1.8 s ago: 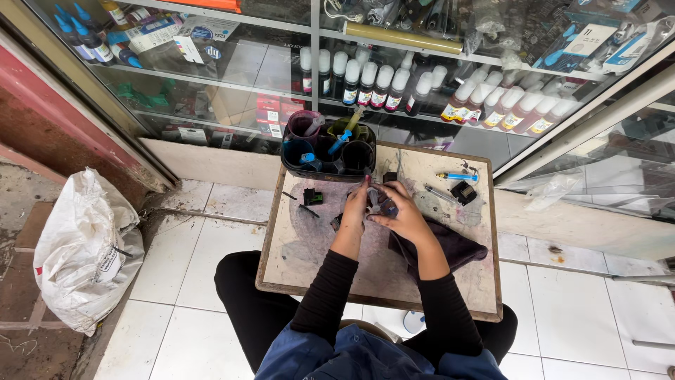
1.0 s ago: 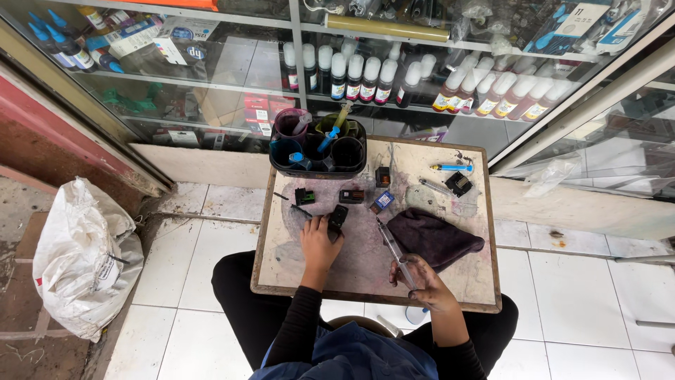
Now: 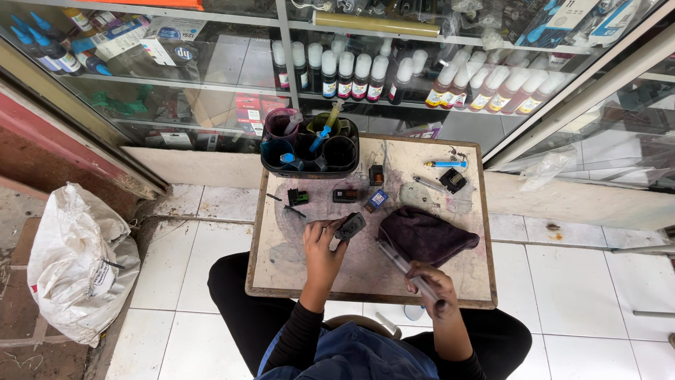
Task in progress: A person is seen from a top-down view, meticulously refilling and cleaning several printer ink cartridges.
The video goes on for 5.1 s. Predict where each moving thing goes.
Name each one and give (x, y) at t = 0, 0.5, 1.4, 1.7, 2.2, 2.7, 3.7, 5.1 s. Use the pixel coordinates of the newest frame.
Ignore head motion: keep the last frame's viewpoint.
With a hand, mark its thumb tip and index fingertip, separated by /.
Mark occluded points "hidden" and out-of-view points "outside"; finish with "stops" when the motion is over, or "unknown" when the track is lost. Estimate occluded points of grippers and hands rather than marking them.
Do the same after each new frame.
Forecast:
black ink cartridge: (350, 227) (353, 230) (354, 233) (357, 234) (358, 234) (358, 235) (325, 221) (314, 220)
large clear syringe with needle: (411, 274) (403, 276) (401, 278) (401, 276) (401, 274) (399, 271) (395, 193) (352, 175)
left hand: (342, 238)/(342, 220) (346, 241)/(347, 222) (348, 242)/(347, 225) (349, 243)/(350, 225) (350, 243)/(350, 226) (351, 245)/(351, 229) (328, 230)/(318, 216) (349, 157)/(351, 167)
right hand: (440, 305)/(408, 275) (434, 312)/(405, 278) (427, 311)/(407, 276) (423, 306)/(414, 277) (425, 299)/(413, 275) (420, 295)/(406, 282) (389, 197)/(387, 183) (353, 171)/(353, 165)

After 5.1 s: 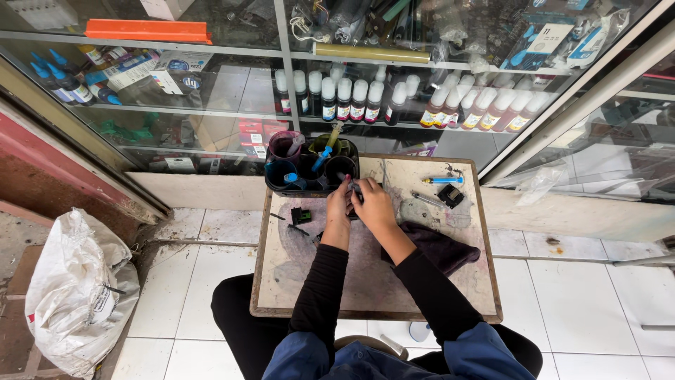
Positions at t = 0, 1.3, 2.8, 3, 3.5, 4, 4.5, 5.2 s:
black ink cartridge: (319, 239) hidden (354, 244) (355, 245) (357, 247) (359, 248) (361, 249) (354, 248)
large clear syringe with needle: (353, 193) (362, 209) (401, 295) (398, 294) (394, 295) (399, 291) (398, 286) (396, 277)
left hand: (350, 176)/(352, 187) (344, 194)/(347, 222) (346, 256)/(343, 239) (347, 258)/(344, 242) (347, 259)/(346, 245) (349, 260)/(347, 244) (350, 262)/(348, 247) (347, 259)/(343, 245)
right hand: (355, 190)/(355, 183) (361, 231)/(363, 203) (426, 340)/(404, 300) (422, 340)/(399, 299) (420, 340)/(399, 293) (423, 327)/(400, 291) (420, 314)/(401, 297) (412, 302)/(398, 291)

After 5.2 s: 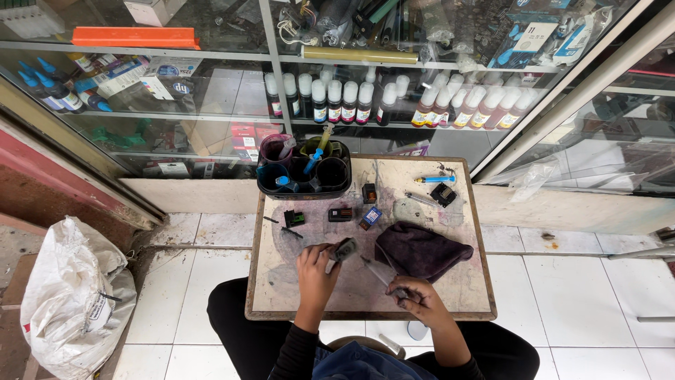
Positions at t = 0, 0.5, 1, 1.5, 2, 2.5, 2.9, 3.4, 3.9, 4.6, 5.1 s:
black ink cartridge: (343, 250) (317, 229) (309, 230) (309, 230) (309, 230) (309, 230) (309, 230) (309, 230) (316, 224) (320, 231) (330, 244)
large clear syringe with needle: (386, 279) (392, 216) (347, 185) (347, 185) (341, 183) (341, 186) (343, 188) (355, 191) (369, 191) (403, 217) (471, 242)
left hand: (338, 261)/(333, 248) (316, 239)/(305, 224) (337, 199)/(337, 199) (340, 173)/(347, 186) (337, 175)/(345, 188) (339, 176)/(344, 190) (342, 176)/(346, 190) (347, 178)/(350, 193) (331, 216)/(320, 209) (323, 240)/(313, 229) (328, 253)/(320, 242)
right hand: (401, 303)/(388, 292) (393, 221)/(387, 209) (350, 187)/(341, 178) (348, 185)/(345, 177) (343, 188)/(342, 181) (343, 195)/(343, 182) (348, 200)/(354, 194) (352, 198)/(353, 188) (385, 199)/(381, 188) (432, 219)/(417, 228) (487, 257)/(487, 247)

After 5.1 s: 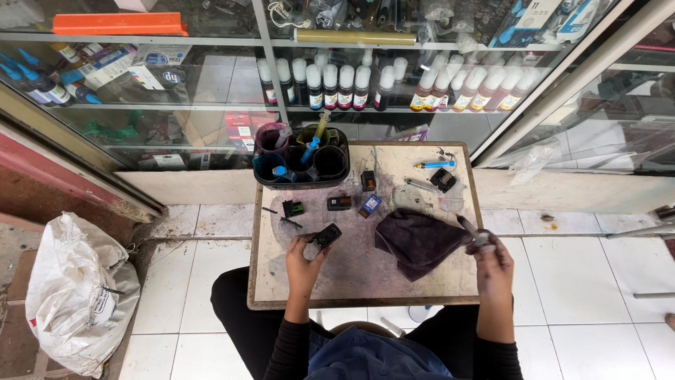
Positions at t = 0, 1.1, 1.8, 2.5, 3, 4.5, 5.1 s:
black ink cartridge: (327, 236) (342, 242) (353, 245) (354, 249) stops
large clear syringe with needle: (470, 230) (418, 265) (412, 268) (404, 272) (407, 270) (408, 264) (407, 264)
left hand: (327, 245)/(318, 234) (338, 256)/(334, 237) (346, 259)/(345, 241) (349, 259)/(349, 243) stops
right hand: (487, 244)/(486, 235) (464, 271)/(432, 265) (453, 276)/(424, 269) (444, 286)/(417, 274) (446, 279)/(417, 270) (447, 267)/(425, 263) (446, 266)/(424, 263)

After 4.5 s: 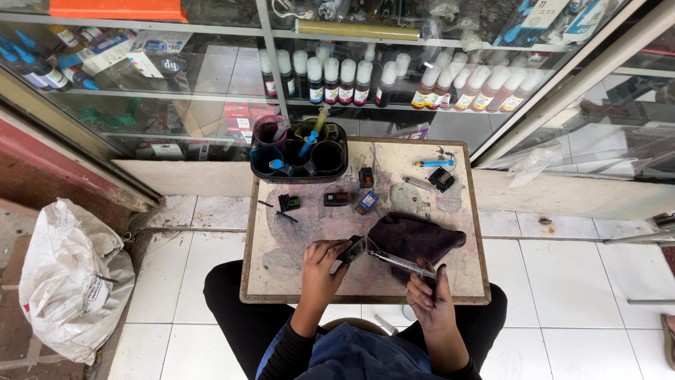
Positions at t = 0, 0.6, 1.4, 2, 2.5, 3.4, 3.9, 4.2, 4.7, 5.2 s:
black ink cartridge: (352, 250) (352, 250) (353, 251) (352, 250) (340, 244) (324, 226) (315, 229) stops
large clear syringe with needle: (404, 264) (403, 264) (403, 265) (402, 266) (406, 258) (398, 190) (345, 166) stops
left hand: (345, 260)/(348, 243) (345, 260)/(348, 244) (346, 260)/(348, 244) (345, 260)/(347, 244) (339, 254)/(335, 238) (336, 230)/(325, 213) (341, 157)/(350, 167) stops
right hand: (443, 268)/(421, 263) (442, 268)/(420, 264) (441, 268)/(420, 264) (435, 270)/(417, 268) (435, 265)/(419, 263) (396, 191)/(389, 182) (345, 168)/(342, 152) (345, 166)/(348, 161) (344, 169)/(347, 164) (346, 174)/(347, 166)

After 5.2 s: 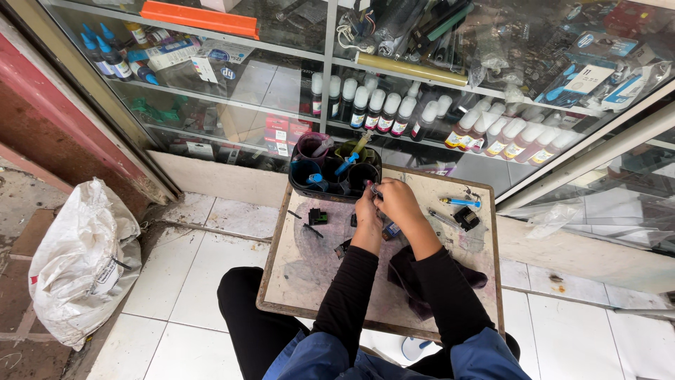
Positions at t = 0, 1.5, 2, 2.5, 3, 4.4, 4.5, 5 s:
black ink cartridge: (343, 249) (345, 246) (345, 246) (350, 247) (371, 253) (379, 258) stops
large clear syringe with needle: (374, 190) (439, 267) (479, 289) (390, 319) (438, 303) (424, 299) stops
left hand: (369, 182)/(377, 189) (345, 258)/(334, 243) (345, 257)/(336, 242) (348, 256)/(343, 240) (361, 266)/(362, 248) (366, 268)/(370, 254) stops
right hand: (376, 200)/(378, 192) (469, 277)/(452, 280) (493, 301)/(485, 290) (378, 346)/(383, 320) (484, 332)/(446, 311) (460, 325)/(429, 308) (461, 327)/(429, 309) (462, 322)/(431, 300)

